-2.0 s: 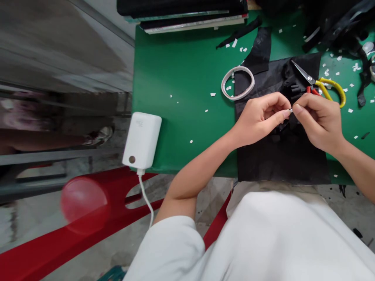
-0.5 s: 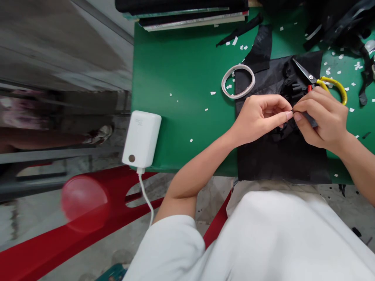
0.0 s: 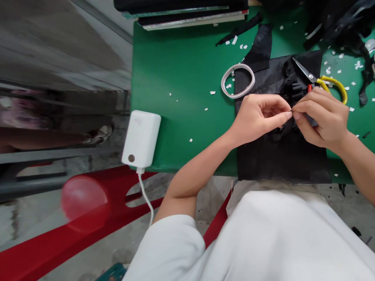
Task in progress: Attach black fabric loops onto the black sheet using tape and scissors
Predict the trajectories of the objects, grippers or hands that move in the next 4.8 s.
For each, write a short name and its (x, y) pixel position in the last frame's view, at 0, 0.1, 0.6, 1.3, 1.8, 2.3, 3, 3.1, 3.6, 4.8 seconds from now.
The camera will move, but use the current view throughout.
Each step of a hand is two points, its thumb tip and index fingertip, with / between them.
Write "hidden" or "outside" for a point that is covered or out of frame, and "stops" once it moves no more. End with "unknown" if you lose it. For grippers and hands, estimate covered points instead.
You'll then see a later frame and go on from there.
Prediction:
left hand: (304, 118)/(289, 119) (304, 118)/(289, 119) (306, 117)/(288, 119) (301, 111)/(291, 106) (295, 108)/(290, 114) (291, 109)/(290, 115) (292, 109)/(289, 116) (293, 110)/(288, 116) (289, 112)/(288, 120) (292, 111)/(282, 122)

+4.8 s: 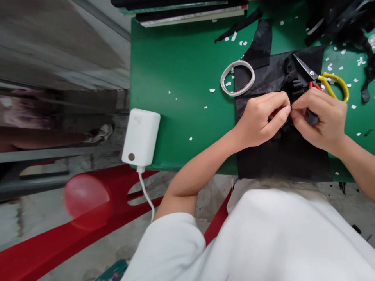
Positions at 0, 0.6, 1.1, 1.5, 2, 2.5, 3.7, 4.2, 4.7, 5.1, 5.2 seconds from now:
left hand: (292, 108)/(283, 120) (288, 109)/(283, 118) (291, 108)/(284, 119) (288, 109)/(286, 119) (290, 109)/(287, 120) (295, 108)/(290, 113) (296, 109)/(287, 115) (297, 108)/(287, 115) (298, 111)/(291, 116) stops
right hand: (293, 111)/(293, 120) (291, 112)/(290, 121) (294, 110)/(295, 118) (294, 109)/(295, 118) (294, 111)/(297, 119) (297, 108)/(299, 117) (294, 109)/(291, 116) (294, 110)/(296, 116) (299, 105)/(301, 112) (300, 106)/(297, 116) (300, 106)/(296, 115)

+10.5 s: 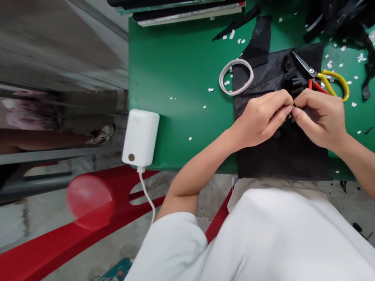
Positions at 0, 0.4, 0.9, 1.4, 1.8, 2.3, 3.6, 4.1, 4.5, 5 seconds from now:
left hand: (291, 107)/(287, 116) (291, 107)/(286, 116) (286, 108)/(285, 117) (284, 109)/(284, 118) (290, 109)/(287, 118) (287, 111)/(287, 119) (287, 109)/(286, 119) (281, 95)/(276, 108) (293, 110)/(286, 117) (289, 110)/(286, 117)

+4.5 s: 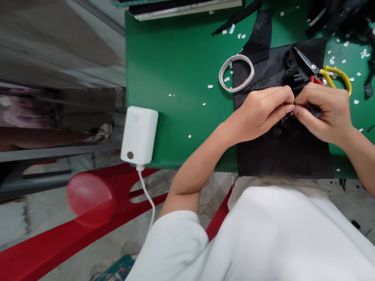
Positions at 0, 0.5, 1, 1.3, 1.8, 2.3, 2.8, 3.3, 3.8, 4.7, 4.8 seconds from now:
black fabric strip: (294, 105) (292, 106) (292, 106) (290, 103) (300, 96) (300, 98) (301, 98) (301, 97) (298, 97) (297, 100) (297, 102)
small white tape backing: (292, 101) (289, 100) (285, 99) (258, 72) (262, 78) (265, 85) stops
left hand: (295, 106)/(287, 113) (291, 106)/(288, 114) (282, 94)/(281, 104) (261, 67)/(257, 80) (275, 88)/(287, 78) (294, 114)/(297, 118) (299, 114)/(298, 112) (301, 104)/(296, 107) (300, 98)/(292, 104) (298, 98)/(295, 97) (300, 101)/(297, 100)
right hand: (289, 108)/(299, 116) (290, 109)/(298, 117) (292, 107)/(299, 117) (291, 103)/(294, 111) (303, 85)/(297, 94) (300, 90)/(300, 99) (300, 89)/(303, 97) (298, 91)/(300, 102) (299, 93)/(299, 105) (292, 112)/(291, 109) (294, 111)/(294, 113)

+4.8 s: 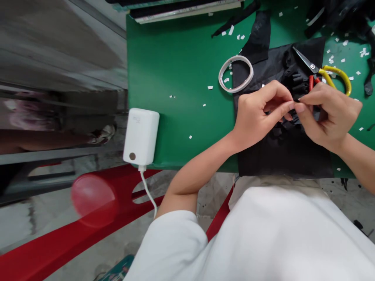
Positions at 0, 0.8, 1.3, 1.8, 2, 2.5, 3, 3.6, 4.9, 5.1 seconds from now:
black fabric strip: (296, 101) (275, 92) (275, 95) (289, 95) (280, 90) (274, 97) hidden hidden hidden hidden
black fabric strip: hidden hidden hidden hidden hidden (285, 106) (292, 97) (290, 97) (287, 83) (286, 82)
left hand: (298, 101)/(295, 100) (273, 96)/(279, 90) (270, 98)/(272, 99) (293, 100)/(286, 96) (280, 91)/(275, 93) (270, 98)/(269, 100) (291, 94)/(290, 85) (288, 94)/(283, 98) (274, 79)/(270, 72) (271, 70)/(264, 71)
right hand: (292, 111)/(293, 113) (279, 131)/(289, 132) (300, 88)/(300, 103) (293, 90)/(292, 101) (297, 86)/(292, 96) (285, 103)/(288, 106) (288, 99)/(294, 106) (291, 99)/(298, 111) (299, 89)/(294, 112) (297, 92)/(291, 112)

